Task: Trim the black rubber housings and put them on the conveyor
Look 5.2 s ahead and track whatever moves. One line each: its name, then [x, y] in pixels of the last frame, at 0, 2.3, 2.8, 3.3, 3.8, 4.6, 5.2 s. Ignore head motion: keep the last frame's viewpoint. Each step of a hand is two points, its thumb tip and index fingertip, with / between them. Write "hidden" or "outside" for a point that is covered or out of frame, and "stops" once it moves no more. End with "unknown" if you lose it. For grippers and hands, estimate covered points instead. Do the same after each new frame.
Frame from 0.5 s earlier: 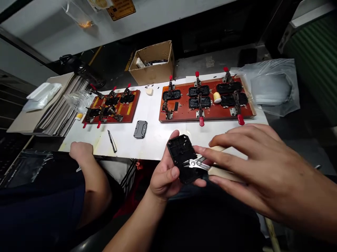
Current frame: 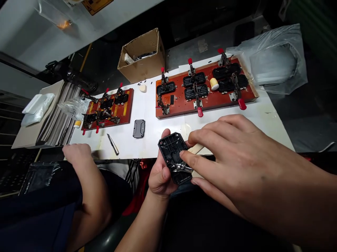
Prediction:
black ribbed rubber housing: [175, 158] [183, 125] [187, 156] [193, 156] [201, 163] [204, 143] [197, 152]
dark grey patterned housing: [139, 128] [189, 139] [198, 155] [201, 157] [204, 169] [206, 147] [195, 157]
cream-handled nippers: [191, 162] [275, 115] stops
cream-handled craft knife: hidden [233, 140] [202, 168] [206, 169] [230, 142] [225, 148] [221, 153]
left hand: [170, 168]/[164, 135] [196, 140]/[186, 113] [196, 169]/[191, 144] [204, 171]/[197, 142] [213, 177]/[212, 149] [193, 139]/[186, 131] [201, 162]/[203, 141]
right hand: [193, 171]/[188, 162] [235, 148]/[225, 139] [213, 173]/[195, 161] [216, 173]/[198, 162] [218, 147]/[217, 144] [216, 159]/[211, 152] [222, 157]/[211, 147]

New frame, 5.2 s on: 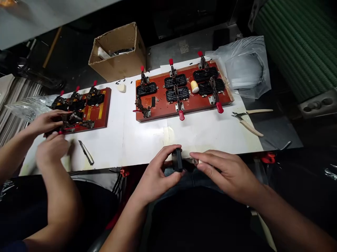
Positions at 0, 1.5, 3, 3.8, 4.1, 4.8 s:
black ribbed rubber housing: [177, 160] [170, 148] hidden hidden hidden hidden
dark grey patterned housing: [179, 160] [172, 148] [178, 145] stops
cream-handled craft knife: [198, 162] [220, 132] [230, 132] stops
small yellow and cream cylinder: [194, 87] [194, 87] [189, 151] [185, 137] [186, 145] [190, 151]
left hand: [181, 171]/[182, 148] [180, 150]/[168, 133] [184, 160]/[177, 134] [180, 156]/[174, 131] stops
right hand: [200, 165]/[189, 156] [221, 125]/[219, 118] [184, 147]/[179, 147] [180, 135]/[181, 135] [182, 142]/[181, 143] [188, 146]/[180, 145]

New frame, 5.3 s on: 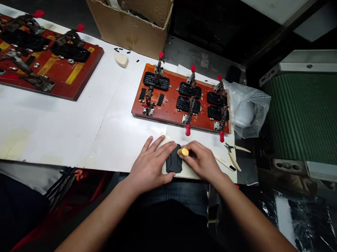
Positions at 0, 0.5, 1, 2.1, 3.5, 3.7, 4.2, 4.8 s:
dark grey patterned housing: [174, 159] [177, 159] [179, 159] [137, 207] hidden [185, 156] stops
small yellow and cream cylinder: [184, 152] [216, 114] [205, 108] stops
left hand: [173, 172]/[178, 146] [172, 172]/[178, 146] [179, 177]/[181, 143] [143, 215]/[142, 184] unknown
right hand: [185, 159]/[184, 156] [209, 118]/[220, 107] [224, 183]/[216, 193] [193, 235]/[198, 223] [226, 199]/[226, 202] [242, 190]/[238, 186] [235, 107]/[238, 107] [249, 107]/[244, 109]

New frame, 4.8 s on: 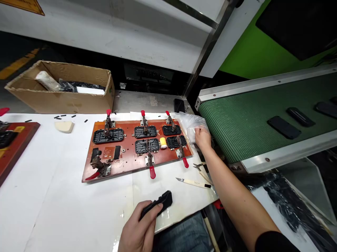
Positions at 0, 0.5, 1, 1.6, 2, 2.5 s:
dark grey patterned housing: [157, 205] [164, 204] [158, 222] [155, 218] [149, 231] [171, 216]
small clear plastic bag: [193, 134] [181, 187] [171, 215] [167, 212] [160, 219] [172, 214]
left hand: [153, 217]/[162, 207] [170, 217]/[170, 207] [166, 223]/[167, 220] [159, 222]/[156, 217] [149, 233]/[137, 220] [165, 250]/[165, 222]
right hand: [197, 129]/[195, 130] [182, 195]/[180, 194] [178, 221]/[174, 216] [180, 205]/[179, 205] [167, 236]/[161, 237] outside

